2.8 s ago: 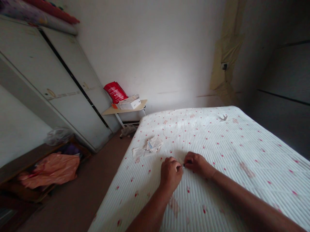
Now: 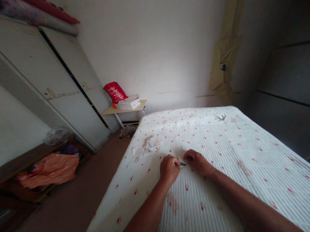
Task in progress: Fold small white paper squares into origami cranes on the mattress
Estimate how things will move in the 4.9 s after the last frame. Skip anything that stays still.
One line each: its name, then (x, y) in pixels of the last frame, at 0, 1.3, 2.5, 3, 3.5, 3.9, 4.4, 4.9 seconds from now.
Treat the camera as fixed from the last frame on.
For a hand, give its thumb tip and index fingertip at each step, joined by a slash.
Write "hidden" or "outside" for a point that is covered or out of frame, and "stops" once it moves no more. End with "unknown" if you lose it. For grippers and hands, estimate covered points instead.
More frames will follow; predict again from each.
small folded white paper: (183, 162) (179, 160) (178, 158) (179, 158) (182, 154) (184, 152) (182, 154) (182, 152)
left hand: (176, 166)/(179, 166) (176, 162)/(178, 163) (175, 161)/(178, 155) (174, 160)/(178, 155) (179, 156)/(182, 152) (181, 152)/(181, 152) (181, 157)/(181, 152) (181, 156)/(180, 151)
right hand: (190, 159)/(184, 161) (183, 159)/(183, 162) (181, 162)/(180, 155) (183, 160)/(181, 153) (185, 155)/(184, 151) (187, 151)/(187, 149) (186, 152)/(186, 151) (187, 155)/(185, 151)

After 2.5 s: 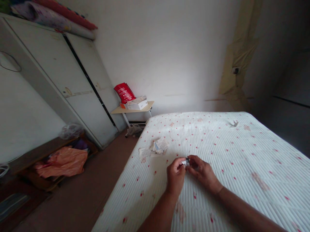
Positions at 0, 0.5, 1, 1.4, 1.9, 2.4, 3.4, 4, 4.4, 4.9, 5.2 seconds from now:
small folded white paper: (186, 162) (188, 163) (190, 160) (193, 157) (190, 159) (190, 157) (190, 157) (190, 157) (191, 157) (190, 160) (189, 159)
left hand: (183, 166)/(186, 160) (182, 165)/(185, 160) (187, 161)/(191, 157) (190, 157)/(189, 157) (189, 162)/(189, 156) (189, 161)/(189, 156) (190, 156)/(188, 156) (189, 157)/(188, 156) (191, 160)/(189, 157) (189, 162)/(189, 157) (189, 161)/(190, 153)
right hand: (189, 167)/(188, 159) (192, 165)/(189, 158) (194, 161)/(193, 156) (196, 157)/(196, 154) (195, 158)/(195, 156) (195, 160)/(194, 156) (194, 157)/(191, 159) (194, 159)/(192, 159) (195, 160)/(193, 157) (194, 160)/(193, 157) (196, 163)/(191, 158)

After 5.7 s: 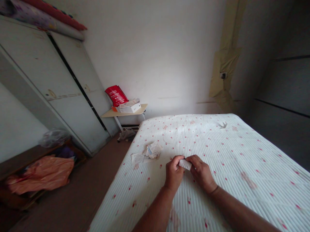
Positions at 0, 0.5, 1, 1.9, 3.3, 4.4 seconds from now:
left hand: (182, 165)/(186, 159) (182, 164)/(183, 162) (182, 162)/(180, 160) (183, 160)/(180, 165) (183, 165)/(183, 161) (184, 170)/(186, 169)
right hand: (193, 167)/(186, 162) (188, 166)/(185, 165) (188, 159)/(184, 160) (187, 160)/(185, 163) (185, 163)/(187, 166) (186, 166)/(187, 169)

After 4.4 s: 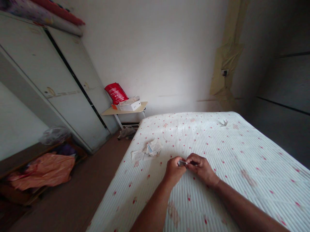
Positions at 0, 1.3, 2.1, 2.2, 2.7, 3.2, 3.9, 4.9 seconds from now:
left hand: (184, 168)/(186, 166) (185, 166)/(184, 164) (185, 160)/(184, 156) (185, 159)/(184, 156) (182, 156)/(182, 158) (183, 160)/(183, 156) (185, 161)/(187, 161) (182, 157)/(185, 159)
right hand: (186, 164)/(187, 167) (186, 160)/(188, 163) (186, 159)/(189, 158) (185, 159)/(189, 157) (182, 163)/(186, 157) (188, 158)/(187, 156) (186, 156)/(189, 159) (186, 157)/(189, 161)

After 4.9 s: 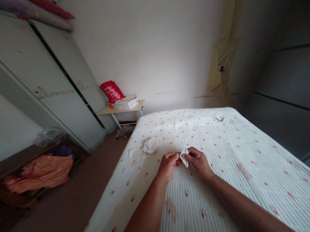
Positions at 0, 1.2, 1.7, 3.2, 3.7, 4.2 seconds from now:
left hand: (179, 154)/(182, 155) (181, 157)/(180, 159) (183, 158)/(183, 160) (184, 162)/(183, 161) (181, 160)/(181, 160) (179, 155)/(177, 156)
right hand: (183, 154)/(186, 157) (183, 155)/(184, 158) (183, 157)/(183, 157) (186, 154)/(186, 157) (189, 150)/(189, 152) (179, 161)/(183, 165)

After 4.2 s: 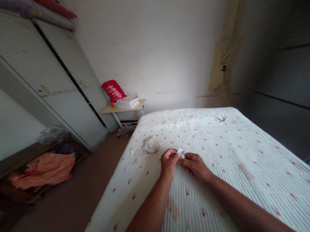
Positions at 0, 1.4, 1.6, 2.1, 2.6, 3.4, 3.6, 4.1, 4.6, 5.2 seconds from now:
small folded white paper: (181, 154) (183, 163) stops
left hand: (180, 154)/(178, 155) (184, 160)/(182, 159) (183, 163)/(184, 158) (180, 165)/(184, 152) (180, 167)/(180, 164) (180, 170)/(185, 165) stops
right hand: (180, 160)/(184, 165) (190, 160)/(188, 153) (186, 162)/(184, 162) (185, 159)/(185, 163) (183, 158)/(187, 162) (182, 156)/(184, 150) (182, 158)/(184, 149) (184, 159)/(185, 151) (187, 161)/(184, 153) (184, 156)/(185, 151)

